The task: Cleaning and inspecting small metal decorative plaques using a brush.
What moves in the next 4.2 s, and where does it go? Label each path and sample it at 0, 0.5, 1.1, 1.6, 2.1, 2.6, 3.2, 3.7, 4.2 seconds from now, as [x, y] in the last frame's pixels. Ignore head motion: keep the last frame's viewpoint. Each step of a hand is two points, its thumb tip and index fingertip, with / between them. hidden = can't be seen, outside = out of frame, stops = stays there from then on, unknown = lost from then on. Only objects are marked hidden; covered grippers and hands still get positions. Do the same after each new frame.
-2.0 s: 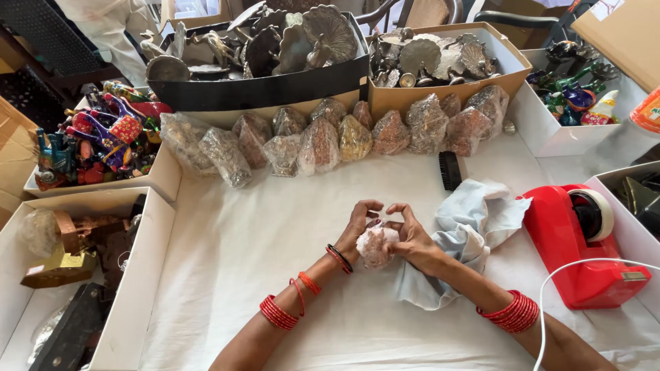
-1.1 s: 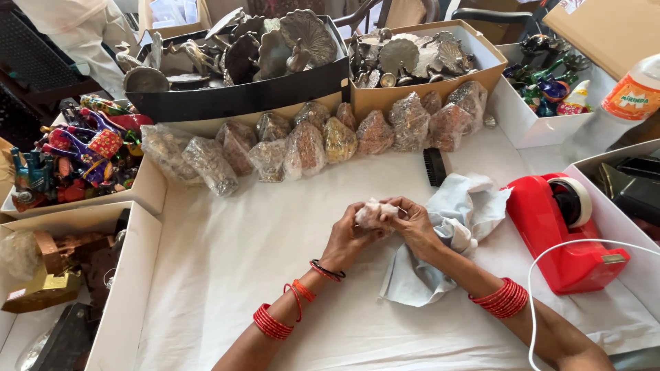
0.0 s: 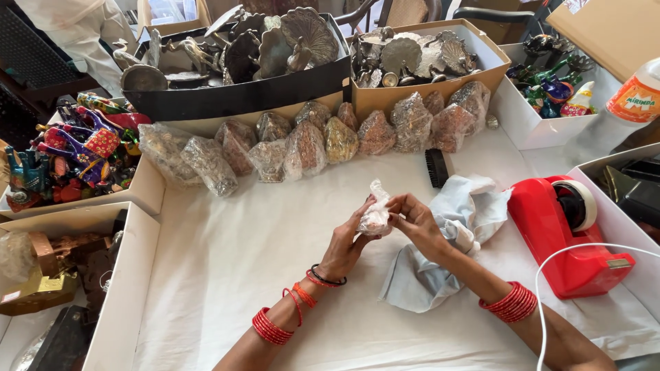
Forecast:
small copper figurine in clear plastic wrap: [375, 215] [375, 215] [373, 217] [367, 216] [365, 214] [363, 216] [360, 212] [361, 214] [361, 218]
left hand: [375, 235]/[374, 198] [376, 232]/[373, 193] [378, 236]/[374, 195] [369, 216]/[376, 209] [363, 214]/[372, 209] [361, 213]/[370, 201] [346, 204]/[362, 203] stops
right hand: [388, 216]/[387, 209] [391, 220]/[386, 209] [381, 226]/[376, 213] [409, 196]/[403, 186] [392, 212]/[384, 194] [385, 228]/[373, 214] [392, 219]/[389, 214] [378, 237]/[380, 219] [379, 230]/[377, 220]

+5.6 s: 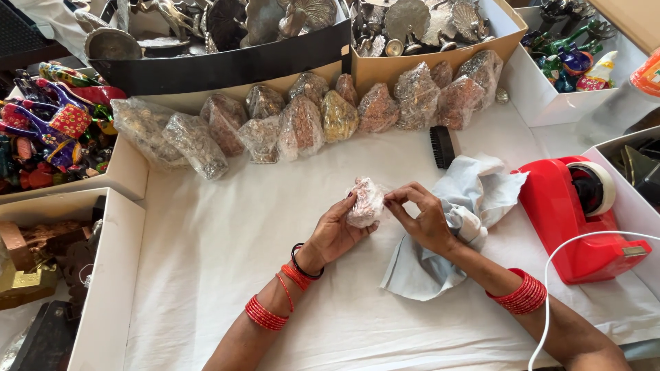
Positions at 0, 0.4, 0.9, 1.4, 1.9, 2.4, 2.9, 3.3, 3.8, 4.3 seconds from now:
left hand: [349, 193]/[368, 192] [344, 193]/[365, 190] [338, 188]/[361, 179] [347, 192]/[357, 178] [347, 191]/[362, 180] [349, 192]/[364, 182] stops
right hand: [390, 205]/[387, 197] [393, 201]/[387, 199] [396, 202]/[392, 202] [398, 201]/[394, 192] [391, 216]/[376, 212] [392, 219]/[381, 217] [391, 223]/[380, 212] [390, 221]/[386, 213] stops

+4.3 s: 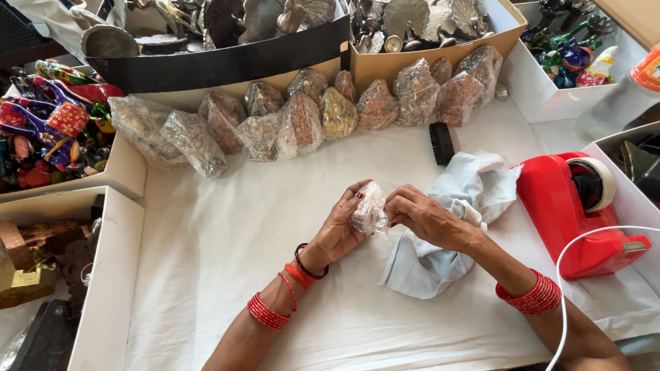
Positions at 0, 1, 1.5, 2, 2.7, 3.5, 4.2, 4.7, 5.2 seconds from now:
left hand: [357, 194]/[370, 181] [356, 194]/[364, 178] [360, 196]/[365, 180] [363, 198]/[366, 181] [360, 195]/[360, 176] [369, 199]/[365, 181] [352, 202]/[352, 173] [357, 205]/[361, 181] [361, 207]/[365, 184]
right hand: [390, 222]/[388, 212] [395, 221]/[389, 206] [397, 216]/[392, 206] [391, 220]/[388, 216] [396, 215]/[397, 211] [416, 187]/[407, 187] [392, 215]/[410, 163] [380, 223]/[408, 158] [390, 199]/[409, 170]

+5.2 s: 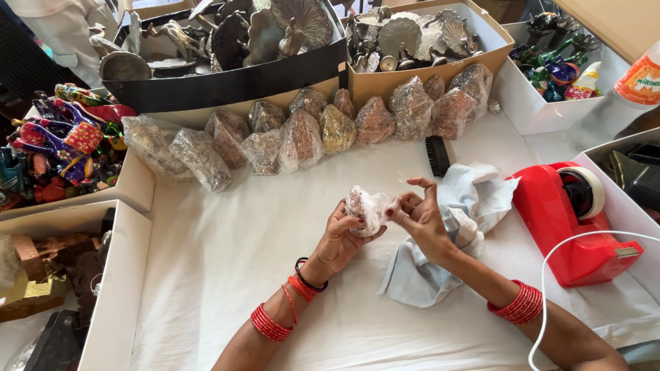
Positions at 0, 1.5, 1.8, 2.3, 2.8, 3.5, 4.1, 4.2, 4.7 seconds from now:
small copper figurine in clear plastic wrap: [365, 212] [364, 215] [365, 216] [369, 218] [372, 226] [372, 228] [368, 220] [364, 218] [353, 210]
left hand: [361, 219]/[365, 197] [379, 228]/[373, 202] [381, 229]/[373, 205] [383, 233]/[378, 202] [388, 243]/[387, 209] [389, 240]/[384, 217] [381, 229]/[364, 209] [376, 224]/[357, 207] [369, 218]/[356, 203]
right hand: [390, 212]/[408, 183] [386, 228]/[412, 192] [387, 222]/[409, 191] [393, 218]/[412, 192] [387, 225]/[410, 182] [386, 220]/[410, 191] [391, 219]/[412, 203] [391, 222]/[405, 204] [392, 243]/[388, 213]

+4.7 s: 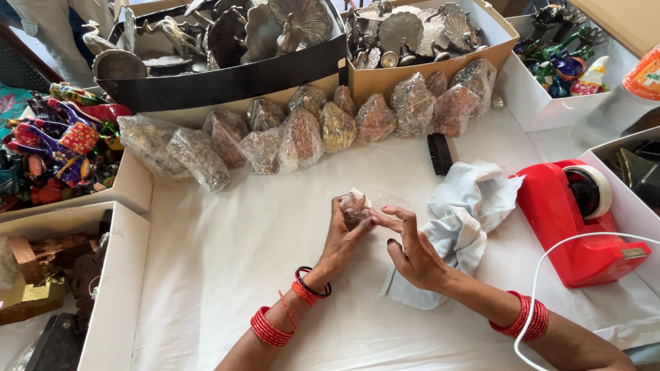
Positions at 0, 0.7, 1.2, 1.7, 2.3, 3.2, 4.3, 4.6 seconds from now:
small copper figurine in clear plastic wrap: [355, 208] [357, 207] [359, 207] [362, 208] [365, 211] [368, 211] [356, 203] [357, 199]
left hand: [371, 216]/[358, 202] [360, 207]/[357, 199] [364, 210]/[359, 198] [366, 212]/[362, 201] [370, 214]/[365, 203] [371, 219]/[345, 184] [361, 213]/[338, 186] [365, 206]/[339, 184]
right hand: [394, 242]/[390, 212] [406, 201]/[401, 207] [396, 211]/[391, 214] [388, 217]/[385, 218] [385, 216]/[384, 218] [395, 205]/[388, 202] [415, 194]/[406, 188] [404, 199]/[399, 199]

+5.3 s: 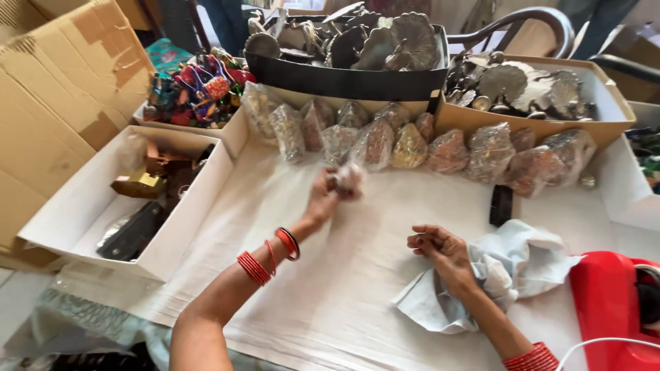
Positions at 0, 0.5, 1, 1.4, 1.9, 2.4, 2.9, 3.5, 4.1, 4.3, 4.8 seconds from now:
small copper figurine in clear plastic wrap: [348, 180] [316, 151] [313, 152] [307, 151] [306, 152] [303, 152] [324, 151] stops
left hand: [352, 192]/[344, 174] [310, 158]/[303, 145] [303, 162]/[303, 148] [297, 160]/[296, 141] [306, 159]/[290, 135] [309, 160]/[298, 144] [401, 259]/[401, 241] [392, 252]/[396, 243] [390, 244]/[387, 243] [375, 231]/[375, 236] [192, 246]/[135, 209]
right hand: [421, 240]/[415, 229] [418, 240]/[414, 231] [416, 239]/[413, 232] [419, 241]/[414, 234] [419, 244]/[416, 236] [415, 247]/[412, 236] [436, 252]/[420, 225] [427, 259]/[411, 228] [423, 259]/[405, 232] [425, 256]/[406, 232] [431, 247]/[405, 233]

